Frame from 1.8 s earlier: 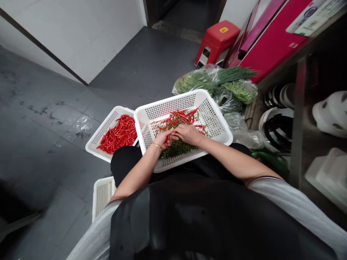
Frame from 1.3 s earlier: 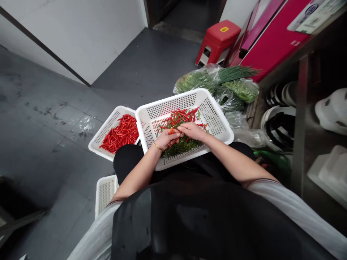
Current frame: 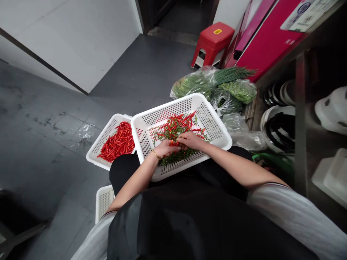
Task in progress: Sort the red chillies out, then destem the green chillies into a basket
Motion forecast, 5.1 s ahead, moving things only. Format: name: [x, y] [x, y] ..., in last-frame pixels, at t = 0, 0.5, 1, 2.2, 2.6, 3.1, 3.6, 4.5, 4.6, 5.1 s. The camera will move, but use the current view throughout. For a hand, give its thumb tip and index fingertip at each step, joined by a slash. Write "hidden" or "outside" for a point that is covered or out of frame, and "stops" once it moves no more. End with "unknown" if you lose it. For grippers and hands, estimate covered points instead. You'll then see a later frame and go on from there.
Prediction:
bunch of red chillies: [173, 144] [161, 132] [165, 137] [154, 131] [167, 130] [168, 137] [171, 133] [166, 133] [165, 133] [169, 133]
left hand: [182, 149]/[177, 150] [166, 129]/[166, 129] [171, 131]/[168, 136] [158, 124]/[157, 128] [176, 133]/[174, 132] [175, 136]/[173, 138] [179, 137]/[176, 134] [174, 131]/[172, 132] [174, 130]/[171, 131] [178, 133]/[172, 133]
right hand: [176, 140]/[179, 145] [176, 124]/[179, 123] [175, 128]/[179, 129] [187, 125]/[186, 124] [180, 126]/[181, 127] [187, 127]/[184, 126] [178, 130]/[181, 132] [172, 136]/[176, 140] [171, 134]/[175, 138] [176, 144]/[183, 145]

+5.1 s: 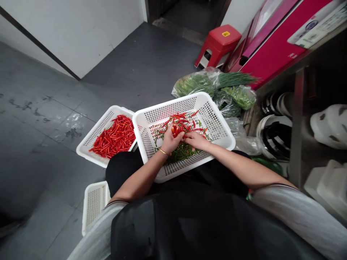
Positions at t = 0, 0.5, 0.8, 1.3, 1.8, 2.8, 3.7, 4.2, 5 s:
bunch of red chillies: [176, 131] [167, 133] [174, 134] [175, 144] [168, 141] hidden hidden hidden hidden
left hand: [186, 133]/[179, 132] [172, 126]/[170, 128] [183, 130]/[180, 130] [182, 140]/[177, 141] [173, 136]/[170, 137] [127, 133]/[121, 130] [190, 141]/[185, 138] [187, 143]/[183, 144] [185, 140]/[182, 140]
right hand: [181, 143]/[188, 145] [184, 126]/[186, 126] [179, 134]/[182, 140] [186, 148]/[194, 151] [190, 138]/[194, 134] [200, 139]/[199, 134] [190, 131]/[192, 132] [192, 135]/[192, 143] [181, 142]/[184, 148]

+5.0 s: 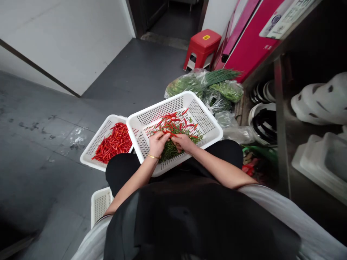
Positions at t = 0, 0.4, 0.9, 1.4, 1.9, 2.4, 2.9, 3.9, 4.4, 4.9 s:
bunch of red chillies: [169, 134] [158, 132] [167, 128] [166, 130] [165, 132] [172, 145] [169, 133] [169, 133] [167, 140] [156, 135]
left hand: [172, 134]/[171, 136] [160, 127]/[161, 126] [173, 121]/[171, 126] [179, 137]/[177, 136] [173, 128]/[166, 133] [179, 141]/[175, 146] [170, 128]/[173, 125] [176, 132]/[175, 131] [169, 131]/[167, 136] [161, 129]/[161, 127]
right hand: [169, 137]/[174, 143] [191, 124]/[191, 123] [181, 117]/[185, 121] [183, 128]/[184, 127] [167, 137]/[172, 139] [174, 160]/[181, 161] [176, 120]/[175, 120] [179, 133]/[181, 132] [173, 145]/[177, 148] unknown

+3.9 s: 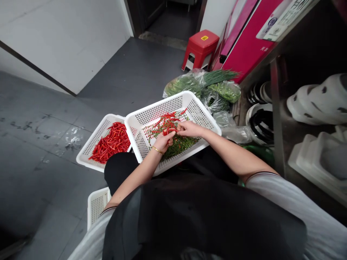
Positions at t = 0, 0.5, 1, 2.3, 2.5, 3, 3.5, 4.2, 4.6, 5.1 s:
bunch of red chillies: [169, 132] [166, 140] [155, 134] [158, 135] [159, 136] [166, 136] [163, 135] [160, 134] [162, 134] [166, 134]
left hand: [176, 132]/[174, 131] [168, 131]/[167, 136] [160, 128]/[160, 127] [167, 132]/[164, 134] [168, 133]/[164, 134] [176, 137]/[171, 138] [172, 131]/[168, 134] [168, 133]/[167, 133] [169, 132]/[167, 134] [175, 131]/[171, 135]
right hand: [179, 132]/[181, 132] [172, 145]/[176, 147] unknown

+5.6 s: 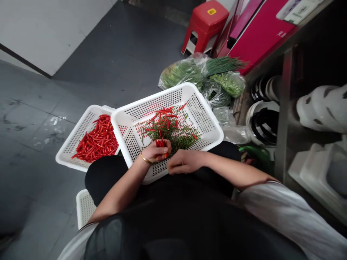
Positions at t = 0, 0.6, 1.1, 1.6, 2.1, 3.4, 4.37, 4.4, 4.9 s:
bunch of red chillies: [162, 147] [156, 141] [155, 140] [162, 144] [146, 137] [157, 128] [158, 136] stops
left hand: [167, 148]/[166, 150] [163, 139]/[163, 138] [163, 137]/[162, 135] [171, 144]/[167, 145] [153, 134]/[153, 131] [168, 126]/[165, 126] [164, 132]/[162, 131] [165, 132]/[162, 133] [166, 133]/[163, 134]
right hand: [172, 166]/[175, 168] [188, 132]/[188, 133] [172, 121]/[173, 118] [166, 139]/[171, 144] [166, 131]/[173, 131] [169, 134]/[172, 136] [171, 137]/[170, 139] [170, 140]/[170, 141] [172, 135]/[175, 137]

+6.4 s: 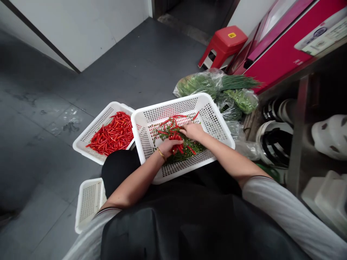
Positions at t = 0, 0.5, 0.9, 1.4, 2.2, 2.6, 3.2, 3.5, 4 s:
bunch of red chillies: [177, 144] [176, 141] [174, 139] [181, 141] [172, 136] [171, 135] [166, 138] [103, 128] hidden
left hand: [185, 141]/[180, 143] [183, 137]/[181, 138] [180, 136]/[178, 136] [185, 144]/[185, 140] [177, 132]/[177, 132] [175, 132]/[176, 131] [174, 134]/[171, 135] [119, 127]/[110, 124] [167, 133]/[170, 125]
right hand: [179, 129]/[182, 129] [180, 131]/[182, 136] [187, 117]/[186, 116] [183, 144]/[187, 147] [184, 129]/[180, 127] [179, 121]/[182, 122] [168, 142]/[173, 141] [175, 119]/[174, 119] [182, 127]/[182, 128]

